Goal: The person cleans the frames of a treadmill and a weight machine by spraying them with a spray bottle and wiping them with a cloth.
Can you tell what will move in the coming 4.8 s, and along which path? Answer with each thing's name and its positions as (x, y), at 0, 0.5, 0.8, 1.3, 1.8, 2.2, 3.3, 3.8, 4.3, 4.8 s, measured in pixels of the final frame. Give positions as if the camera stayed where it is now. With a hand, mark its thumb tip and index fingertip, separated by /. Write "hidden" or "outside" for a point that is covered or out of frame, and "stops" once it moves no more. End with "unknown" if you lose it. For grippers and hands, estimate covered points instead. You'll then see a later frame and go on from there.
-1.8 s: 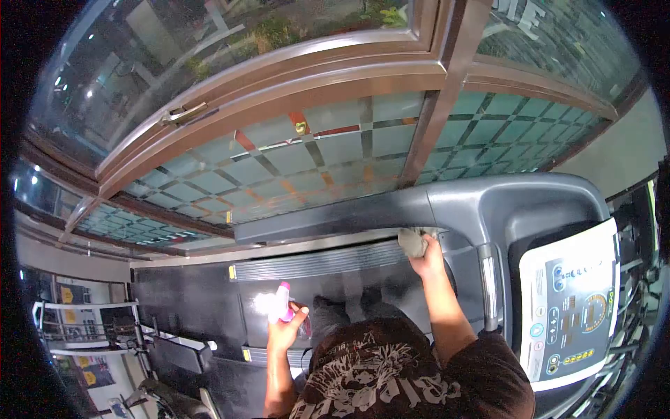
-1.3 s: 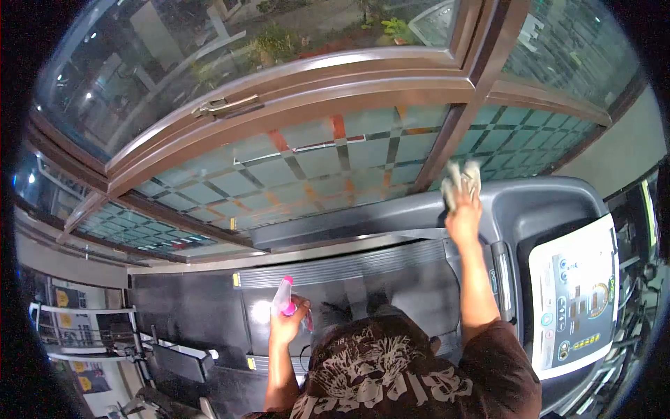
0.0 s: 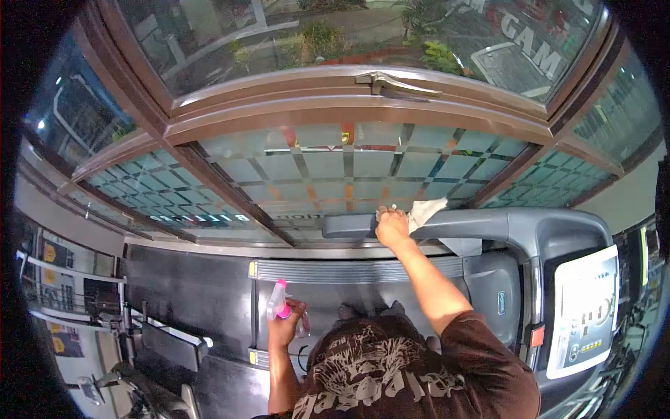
clear spray bottle with pink nozzle: (283, 307) (269, 309) (266, 310) (266, 308) (249, 327) (239, 309) (199, 302) (172, 336) (164, 377) (147, 380)
beige cleaning cloth: (417, 214) (431, 211) (407, 209) (363, 207) (419, 205) (346, 207) (324, 214) (216, 286) (170, 314) (136, 316)
left hand: (303, 307)/(298, 307) (287, 308)/(282, 310) (284, 310)/(280, 311) (286, 306)/(281, 306) (264, 324)/(261, 328) (255, 304)/(250, 306) (211, 297)/(208, 299) (180, 331)/(179, 334) (165, 369)/(166, 371) (146, 371)/(143, 371)
right hand: (382, 222)/(383, 212) (431, 218)/(441, 204) (411, 220)/(413, 209) (371, 213)/(372, 207) (418, 208)/(424, 205) (344, 210)/(350, 211) (322, 213)/(331, 208) (218, 284)/(223, 282) (168, 312)/(173, 311) (133, 314)/(137, 313)

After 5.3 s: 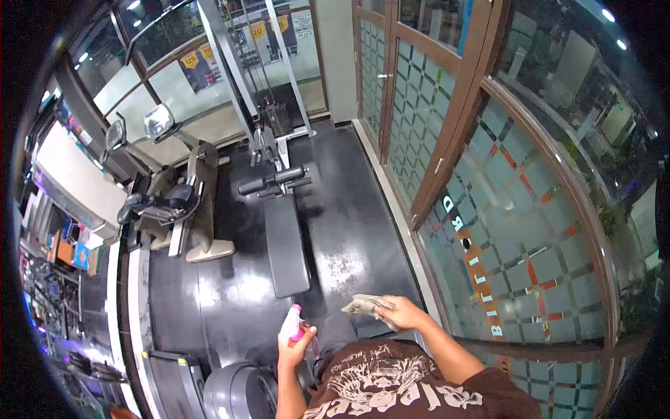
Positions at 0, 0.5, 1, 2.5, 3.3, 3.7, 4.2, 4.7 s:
clear spray bottle with pink nozzle: (296, 329) (297, 233) (298, 155) (301, 61) (281, 57) (268, 50) (262, 26) (259, 23)
beige cleaning cloth: (367, 307) (369, 230) (359, 164) (325, 51) (298, 31) (283, 16) (277, 9) (272, 11)
left hand: (314, 331)/(306, 327) (309, 235)/(306, 228) (307, 156)/(303, 156) (307, 61)/(305, 62) (286, 56)/(284, 57) (274, 48)/(270, 47) (267, 24)/(264, 23) (265, 21)/(261, 19)
right hand: (376, 310)/(376, 307) (375, 227)/(374, 229) (359, 159)/(360, 161) (324, 49)/(325, 49) (297, 32)/(296, 30) (284, 18)/(281, 14) (278, 10)/(276, 7) (273, 12)/(271, 9)

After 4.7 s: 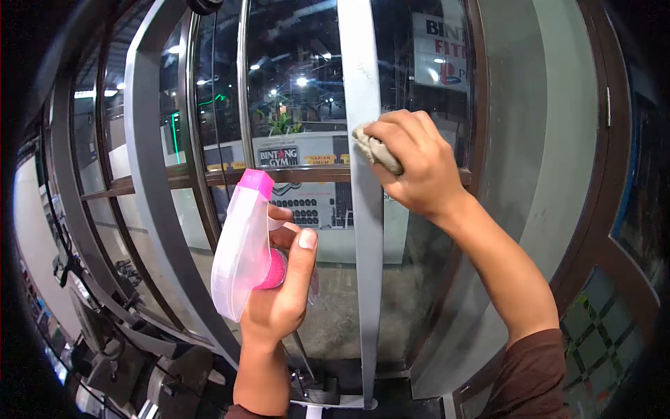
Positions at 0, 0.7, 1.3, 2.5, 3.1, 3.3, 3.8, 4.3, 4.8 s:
clear spray bottle with pink nozzle: (258, 255) (234, 324) (240, 313) (230, 350) (232, 357) (235, 358) (247, 351) (242, 355) (233, 362)
beige cleaning cloth: (376, 150) (342, 15) hidden (353, 25) (361, 232) (357, 213) (361, 230) (365, 245) (368, 259)
left hand: (307, 237)/(279, 209) (282, 310)/(256, 287) (272, 319)/(253, 289) (262, 357)/(242, 324) (263, 367)/(243, 332) (266, 365)/(246, 333) (277, 358)/(260, 324) (271, 358)/(256, 329) (265, 368)/(246, 336)
right hand: (381, 158)/(373, 132) (344, 18)/(342, 6) outside (351, 21)/(354, 6) (360, 244)/(355, 233) (362, 218)/(360, 214) (348, 37)/(349, 26) (349, 17)/(362, 6) (371, 267)/(368, 254)

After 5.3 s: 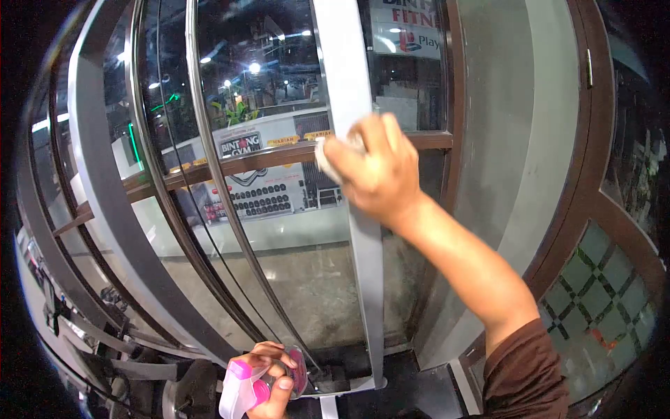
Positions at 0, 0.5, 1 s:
clear spray bottle with pink nozzle: (255, 385) (266, 393) (262, 403)
left hand: (287, 379)/(258, 351) (294, 379)/(288, 368) (298, 395)/(289, 381)
right hand: (337, 157)/(335, 151) outside outside

